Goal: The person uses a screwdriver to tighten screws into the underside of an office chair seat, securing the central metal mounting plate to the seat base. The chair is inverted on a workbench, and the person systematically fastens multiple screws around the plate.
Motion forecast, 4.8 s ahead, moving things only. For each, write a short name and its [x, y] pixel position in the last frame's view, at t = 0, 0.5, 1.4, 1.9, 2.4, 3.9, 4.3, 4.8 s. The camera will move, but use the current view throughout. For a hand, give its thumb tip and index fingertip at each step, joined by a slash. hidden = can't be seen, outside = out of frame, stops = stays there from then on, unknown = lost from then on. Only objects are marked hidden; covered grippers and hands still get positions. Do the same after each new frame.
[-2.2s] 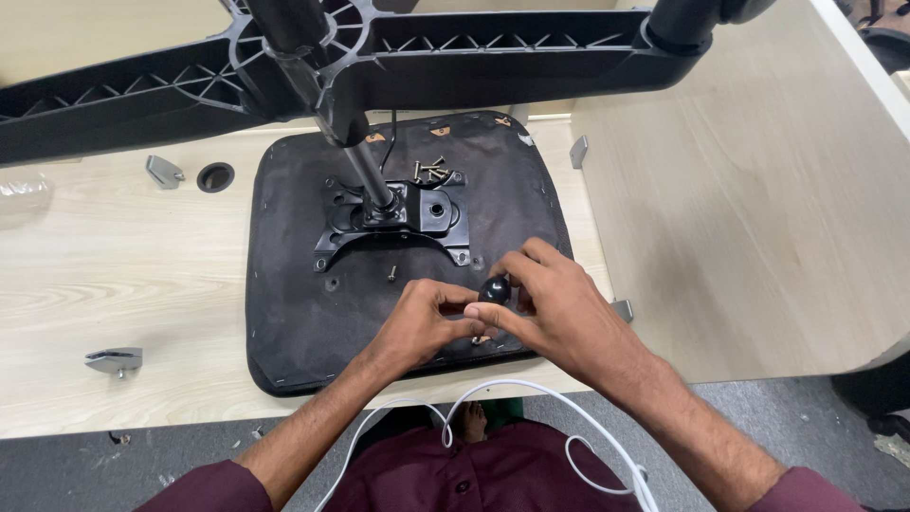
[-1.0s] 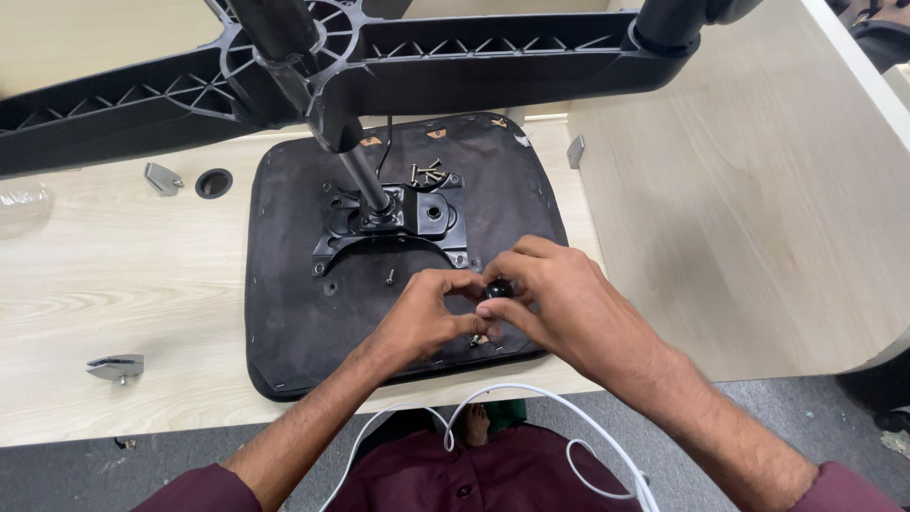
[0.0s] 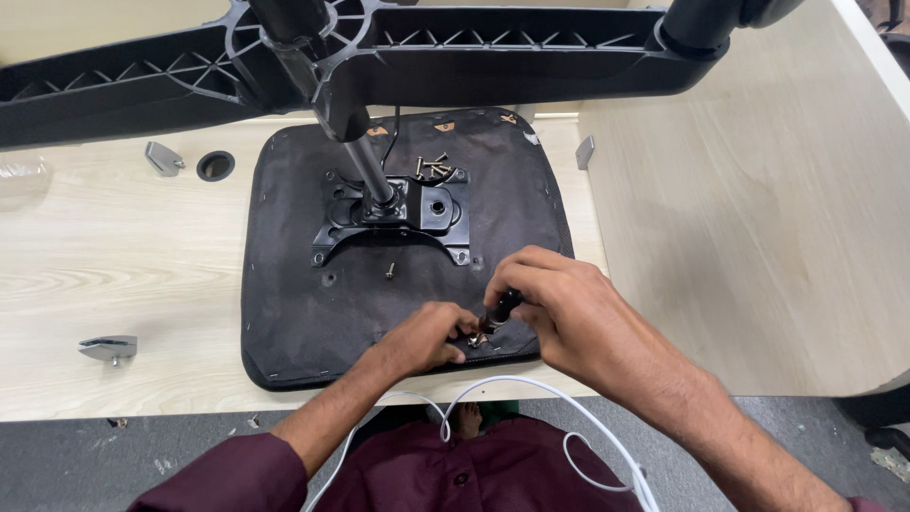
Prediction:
black-handled screwdriver: [503, 304] [497, 301] [491, 306] [486, 296] [494, 280] [481, 273] [490, 279] [474, 274]
left hand: [467, 359]/[480, 323] [477, 347]/[475, 335] [472, 350]/[470, 311] [484, 320]/[495, 305] [490, 315]/[496, 299] [470, 292]/[486, 281] [485, 305]/[491, 283] [482, 303]/[484, 283]
right hand: [515, 318]/[493, 305] [488, 325]/[487, 287] [503, 313]/[487, 294] [505, 313]/[470, 264] [470, 337]/[478, 331] [465, 336]/[472, 330] [470, 324]/[476, 320] [470, 332]/[474, 316]

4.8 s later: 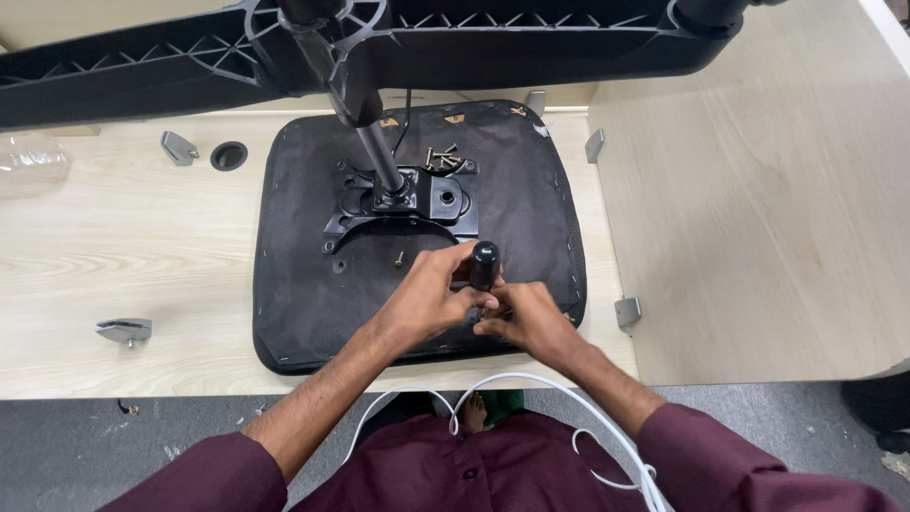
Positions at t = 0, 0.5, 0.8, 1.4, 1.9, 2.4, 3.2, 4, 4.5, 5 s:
black-handled screwdriver: [483, 269] [492, 270] [486, 281] [492, 286] [495, 282] [504, 274] [495, 279] [502, 285] [502, 287] [511, 282]
left hand: [492, 298]/[493, 278] [497, 304]/[500, 272] [490, 306]/[496, 288] [491, 311]/[491, 301] [500, 322]/[494, 297] [501, 316]/[497, 302] [498, 326]/[485, 305] [504, 331]/[505, 307] [496, 315]/[509, 298] [493, 312]/[494, 303]
right hand: [480, 328]/[483, 311] [482, 276]/[498, 266] [524, 281]/[476, 269] [528, 284]/[489, 278] [500, 299]/[500, 280] [490, 288]/[509, 271] [513, 284]/[508, 274] [490, 311]/[531, 290] [533, 290]/[522, 277] [505, 299]/[541, 293]

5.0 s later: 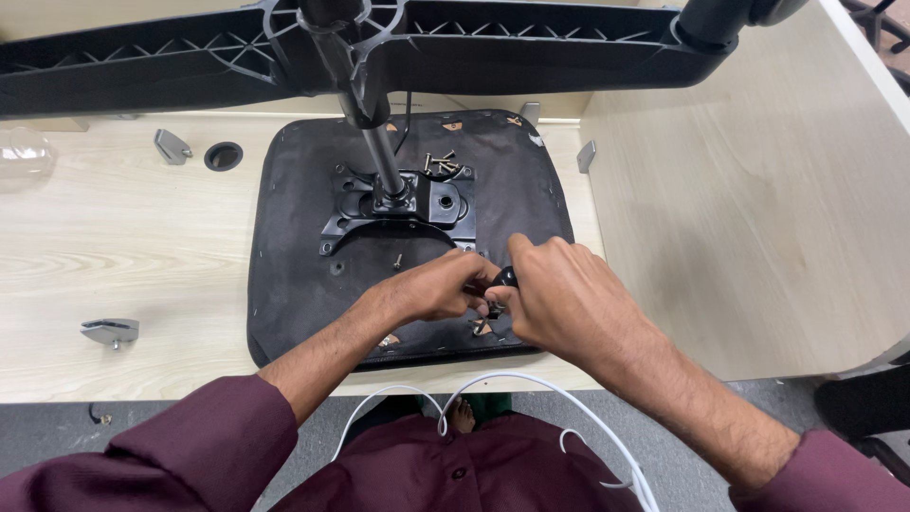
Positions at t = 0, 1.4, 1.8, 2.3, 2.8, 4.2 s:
left hand: [484, 313]/[486, 304] [491, 314]/[492, 298] [487, 320]/[495, 312] [470, 347]/[464, 325] [473, 333]/[474, 323] [489, 330]/[486, 310]
right hand: [497, 299]/[532, 294] [493, 287]/[511, 272] [527, 298]/[486, 302] [499, 304]/[530, 294] [497, 318]/[514, 294] [485, 301]/[519, 295]

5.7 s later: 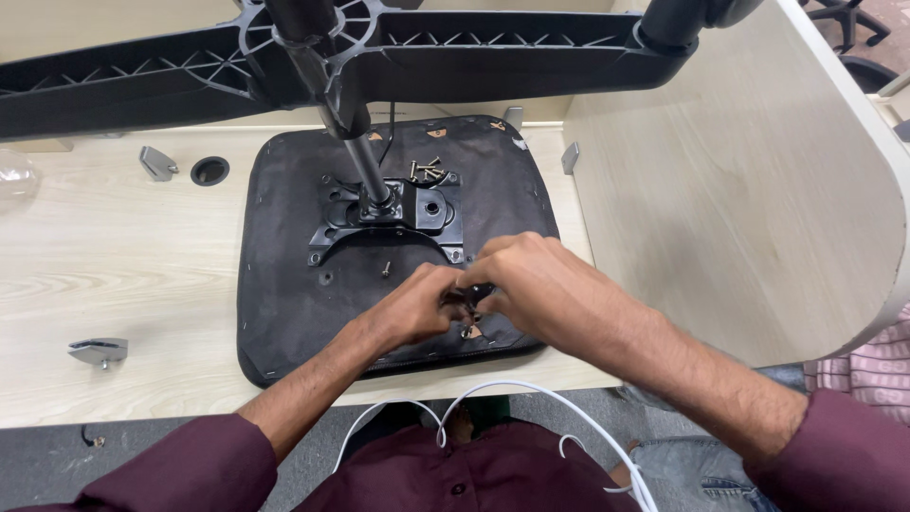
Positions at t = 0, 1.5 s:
black-handled screwdriver: [479, 292] [496, 284]
left hand: [464, 312]/[479, 303] [486, 321]/[492, 299]
right hand: [471, 317]/[466, 281] [476, 298]/[490, 281]

